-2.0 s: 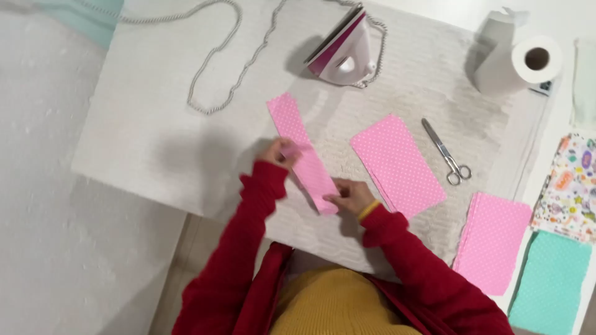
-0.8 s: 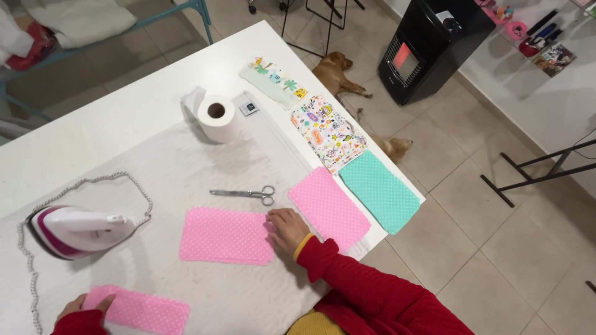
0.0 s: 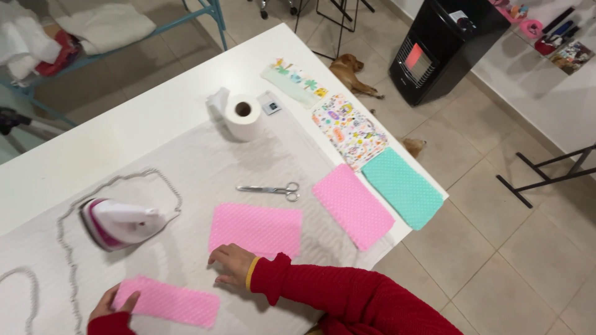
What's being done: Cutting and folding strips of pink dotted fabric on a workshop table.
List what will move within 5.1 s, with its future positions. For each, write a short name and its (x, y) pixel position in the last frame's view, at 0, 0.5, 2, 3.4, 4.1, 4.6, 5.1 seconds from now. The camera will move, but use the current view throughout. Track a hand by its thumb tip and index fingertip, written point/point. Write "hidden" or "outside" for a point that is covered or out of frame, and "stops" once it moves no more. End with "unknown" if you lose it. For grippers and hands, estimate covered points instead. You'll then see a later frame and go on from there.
pink dotted fabric strip: (168, 301) (143, 329) (173, 325) (157, 323) (158, 316) (130, 319) (130, 311)
left hand: (137, 291)/(121, 282) (112, 325)/(108, 317) outside outside/(132, 334) (148, 324)/(140, 323) (113, 333)/(89, 322) (179, 303)/(160, 282)
right hand: (217, 282)/(212, 263) (180, 325)/(168, 305) (203, 312)/(192, 301) (173, 309)/(156, 292) (175, 304)/(158, 292) (165, 288)/(157, 281) (263, 263)/(264, 253)

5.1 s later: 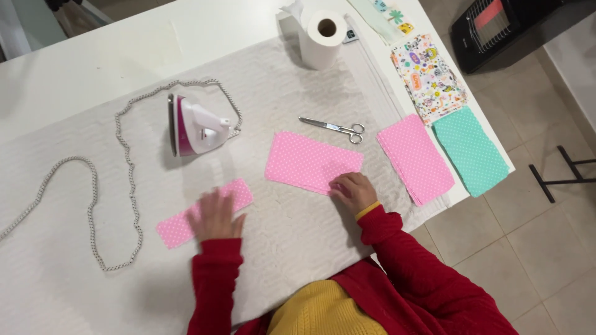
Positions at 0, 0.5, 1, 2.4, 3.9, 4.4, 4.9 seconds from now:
metal scissors: (335, 128) (335, 128) (335, 128) (335, 128) (335, 128) (335, 128) (322, 134)
pink dotted fabric piece: (314, 164) (314, 164) (314, 161) (313, 181) (288, 238) (292, 239) (270, 244)
left hand: (243, 215)/(229, 193) (316, 189)/(320, 175) (312, 181)/(313, 175) (278, 184)/(275, 179) (247, 246)/(252, 243) (298, 240)/(264, 232) (301, 246)/(246, 234)
right hand: (331, 192)/(333, 184) (326, 189)/(330, 180) (331, 183)/(332, 180) (337, 176)/(334, 170) (327, 243)/(322, 239) (334, 246)/(326, 243) (342, 149)/(336, 143)

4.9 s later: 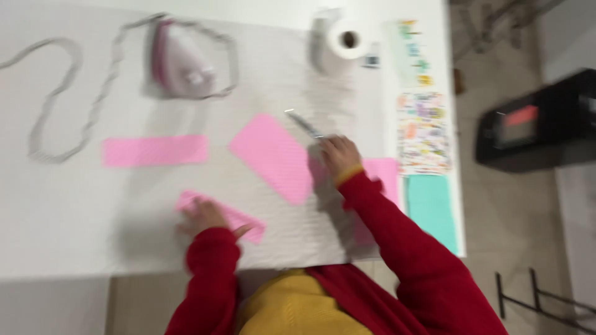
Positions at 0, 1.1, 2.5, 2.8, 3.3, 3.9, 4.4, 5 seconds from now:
metal scissors: (311, 129) (314, 223) (304, 219) (308, 218) (301, 216) (293, 214) (290, 214) (284, 212)
pink dotted fabric piece: (222, 216) (229, 212) stops
left hand: (252, 230)/(204, 198) (260, 221)/(208, 197) (264, 220)/(210, 197) stops
right hand: (324, 151)/(321, 143) (325, 235)/(325, 236) (316, 220)/(316, 235) (318, 222)/(323, 232) (314, 217)/(316, 230) (305, 216)/(308, 229) (301, 218)/(306, 230) (292, 216)/(300, 225)

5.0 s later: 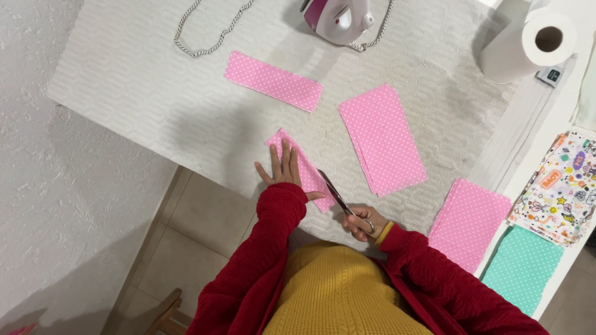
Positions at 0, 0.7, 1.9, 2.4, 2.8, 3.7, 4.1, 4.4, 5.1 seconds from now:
metal scissors: (343, 204) (332, 191) (321, 174) (320, 173) (311, 162) (308, 154) (393, 130) (392, 138) (392, 150)
pink dotted fabric piece: (302, 170) (301, 170) (300, 169) (301, 169) (303, 169) (305, 170) (304, 172) (298, 177) (285, 154)
left hand: (324, 200)/(291, 146) (325, 201)/(288, 145) (323, 198)/(287, 145) (321, 201)/(287, 145) (322, 201)/(287, 145) (324, 201)/(288, 147) (292, 155)/(275, 131) (284, 155)/(276, 131) (278, 143)/(276, 136)
right hand: (350, 216)/(351, 227) (338, 204)/(338, 215) (330, 183)/(327, 197) (324, 186)/(326, 196) (316, 172)/(320, 184) (311, 168)/(319, 176) (391, 159)/(398, 140) (397, 169)/(401, 156) (287, 164)/(296, 150)

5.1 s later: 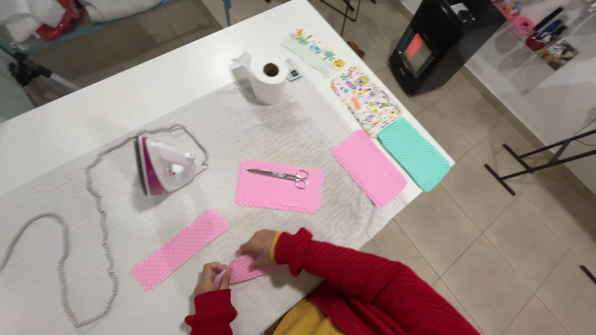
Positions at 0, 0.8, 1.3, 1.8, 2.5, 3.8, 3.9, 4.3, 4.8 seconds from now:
metal scissors: (280, 176) (280, 176) (275, 177) (289, 167) (279, 195) (290, 263) (290, 276) (279, 281) (278, 272)
pink dotted fabric piece: (242, 269) (178, 255) (170, 255) stops
pink dotted fabric piece: (279, 188) (279, 188) (279, 188) (279, 188) (274, 181) (251, 290) (247, 292) (247, 289) (248, 283)
left hand: (230, 271)/(222, 269) (149, 280)/(125, 276) (240, 223)/(241, 219) (274, 214)/(277, 206) (273, 196)/(270, 190) (225, 294)/(230, 291) (225, 302)/(230, 298) (221, 310)/(228, 299) (217, 304)/(225, 293)
right hand: (250, 270)/(243, 256) (209, 231)/(209, 218) (283, 182)/(285, 176) (291, 182)/(294, 172) (286, 198)/(290, 192) (294, 261)/(288, 258) (295, 273)/(287, 271) (298, 275)/(287, 275) (295, 271)/(285, 264)

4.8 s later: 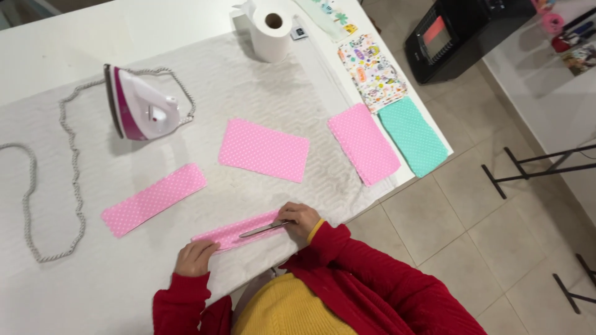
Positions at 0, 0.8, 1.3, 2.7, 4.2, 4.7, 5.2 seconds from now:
metal scissors: (270, 227) (280, 229) (283, 231) (308, 182) (281, 188) (324, 186) (310, 190)
pink dotted fabric piece: (242, 231) (243, 237) (245, 234) (248, 220) (247, 218) (249, 217) (249, 214)
left hand: (207, 252)/(216, 242) (212, 256)/(218, 251) (252, 243)/(228, 228) (281, 211)/(229, 222) (278, 208)/(226, 221) (283, 210)/(223, 222) (283, 209)/(222, 222)
right hand: (287, 226)/(278, 220) (294, 226)/(280, 222) (299, 226)/(288, 223) (320, 176)/(311, 187) (290, 185)/(292, 196) (339, 185)/(341, 191) (322, 183)/(328, 196)

